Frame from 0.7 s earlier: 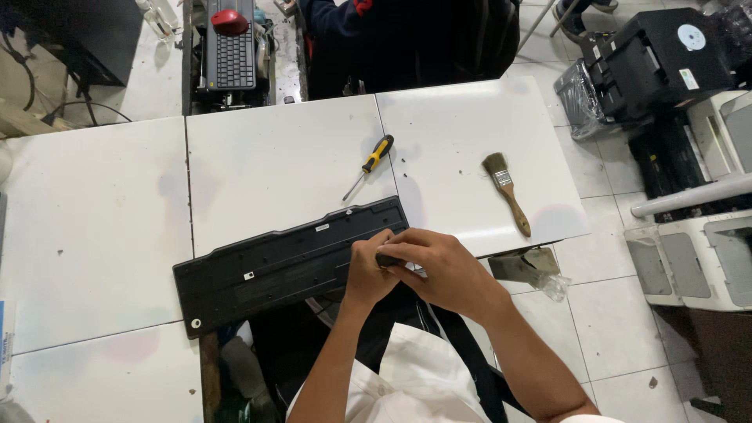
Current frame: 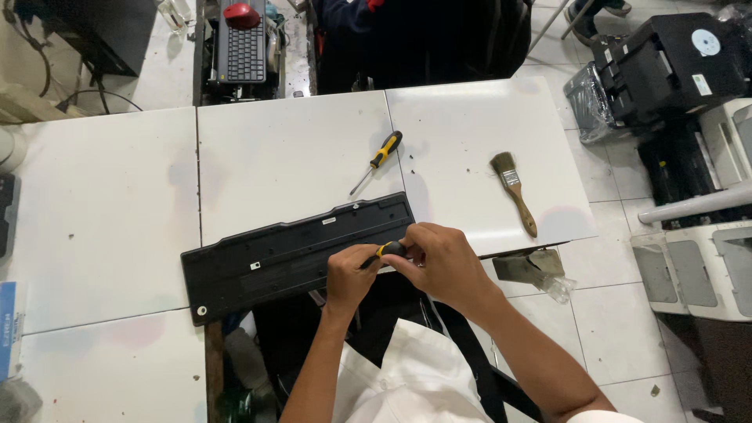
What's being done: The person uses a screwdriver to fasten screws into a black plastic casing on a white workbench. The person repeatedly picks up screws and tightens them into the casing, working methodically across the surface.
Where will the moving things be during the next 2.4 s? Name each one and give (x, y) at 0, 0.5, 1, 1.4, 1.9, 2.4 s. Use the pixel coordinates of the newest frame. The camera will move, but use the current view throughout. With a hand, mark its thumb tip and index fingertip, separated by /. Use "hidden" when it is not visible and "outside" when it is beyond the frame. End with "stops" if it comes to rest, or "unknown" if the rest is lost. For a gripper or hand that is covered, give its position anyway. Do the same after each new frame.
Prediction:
yellow and black screwdriver: (382, 253) (372, 245) (376, 243) (375, 246) (374, 243) (363, 243)
left hand: (389, 251)/(386, 247) (379, 256)/(381, 249) (381, 254)/(382, 241) (379, 254)/(383, 248) (375, 257)/(379, 248) (372, 251)/(375, 242)
right hand: (390, 261)/(401, 247) (382, 248)/(372, 227) (374, 250)/(369, 231) (371, 260)/(358, 229) (360, 259)/(348, 226) (363, 249)/(342, 228)

